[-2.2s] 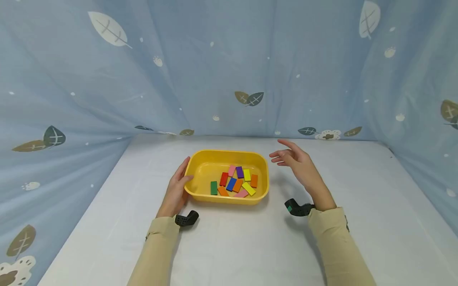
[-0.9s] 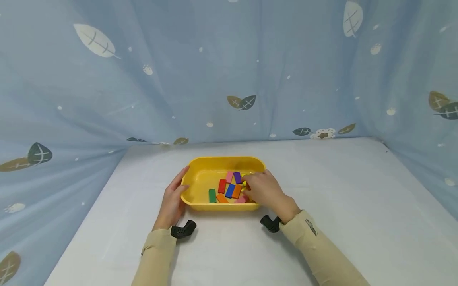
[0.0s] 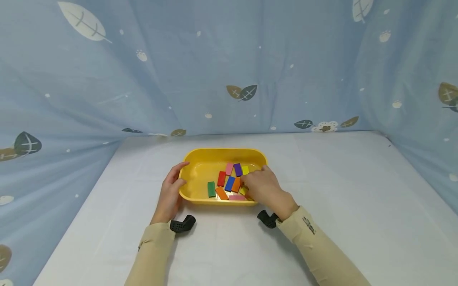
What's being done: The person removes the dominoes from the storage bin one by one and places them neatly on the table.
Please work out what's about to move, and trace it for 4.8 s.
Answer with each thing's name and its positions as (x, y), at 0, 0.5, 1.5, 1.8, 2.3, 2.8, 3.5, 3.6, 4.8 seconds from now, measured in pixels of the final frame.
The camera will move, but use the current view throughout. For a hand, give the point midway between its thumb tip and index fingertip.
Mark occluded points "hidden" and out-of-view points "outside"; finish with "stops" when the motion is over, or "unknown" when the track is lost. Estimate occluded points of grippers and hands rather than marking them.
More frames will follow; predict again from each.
yellow domino: (243, 191) (242, 193) (241, 174) (251, 158) (267, 151) (278, 155) (278, 163) stops
right hand: (242, 191) (244, 198) (240, 175) (250, 157) (267, 148) (278, 154) (280, 162) (281, 162) (283, 167)

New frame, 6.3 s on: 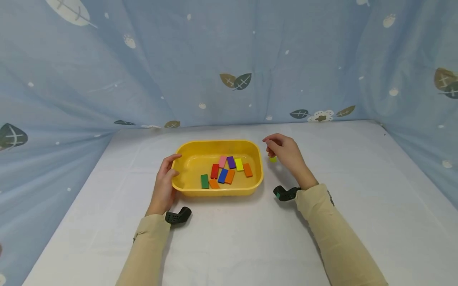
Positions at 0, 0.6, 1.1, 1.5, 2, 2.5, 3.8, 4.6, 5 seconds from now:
orange domino: (248, 170) (248, 170) (246, 171) (245, 173) (244, 174) (244, 172) (264, 138) (284, 138) (283, 149)
right hand: (265, 141) (243, 154) (238, 164) (238, 170) (239, 177) (237, 174) (263, 136) (284, 134) (282, 144)

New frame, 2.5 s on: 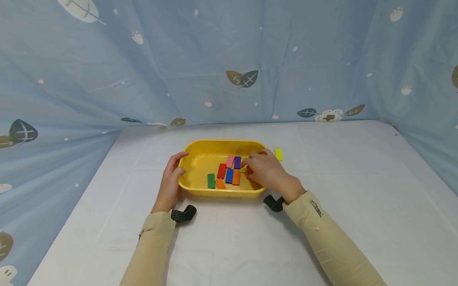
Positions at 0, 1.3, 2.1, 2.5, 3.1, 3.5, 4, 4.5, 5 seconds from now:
orange domino: (249, 171) (270, 136) (291, 137) (289, 148) (288, 154) stops
right hand: (242, 173) (269, 134) (291, 133) (288, 143) (286, 148) (286, 149) (284, 153) stops

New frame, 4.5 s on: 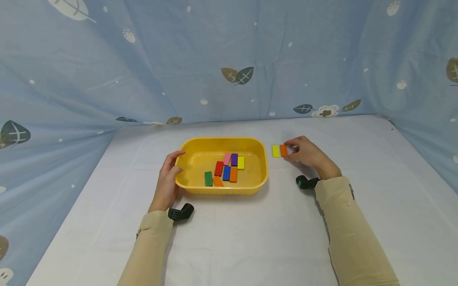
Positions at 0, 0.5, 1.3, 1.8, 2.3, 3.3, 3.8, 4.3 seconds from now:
right hand: (284, 151) (283, 152) (283, 151) (282, 136) (257, 138) (230, 169) (231, 178) (233, 181)

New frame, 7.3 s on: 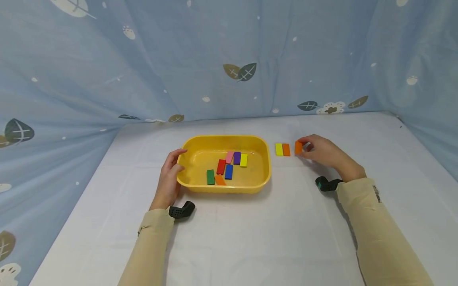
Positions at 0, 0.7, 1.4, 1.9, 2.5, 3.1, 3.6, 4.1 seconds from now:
right hand: (300, 148) (299, 151) (296, 150) (295, 151) (295, 152) (298, 136) (273, 136) (245, 150)

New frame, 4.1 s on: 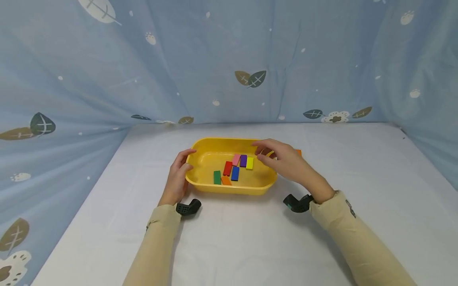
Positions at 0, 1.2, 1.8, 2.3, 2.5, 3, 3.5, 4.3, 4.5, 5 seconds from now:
blue domino: (235, 173) (235, 175) (236, 180) (242, 179) (242, 178) (242, 178) (236, 174) (259, 149) (269, 144) (293, 143)
right hand: (253, 152) (230, 179) (231, 186) (238, 186) (237, 182) (239, 181) (234, 175) (258, 151) (268, 146) (292, 144)

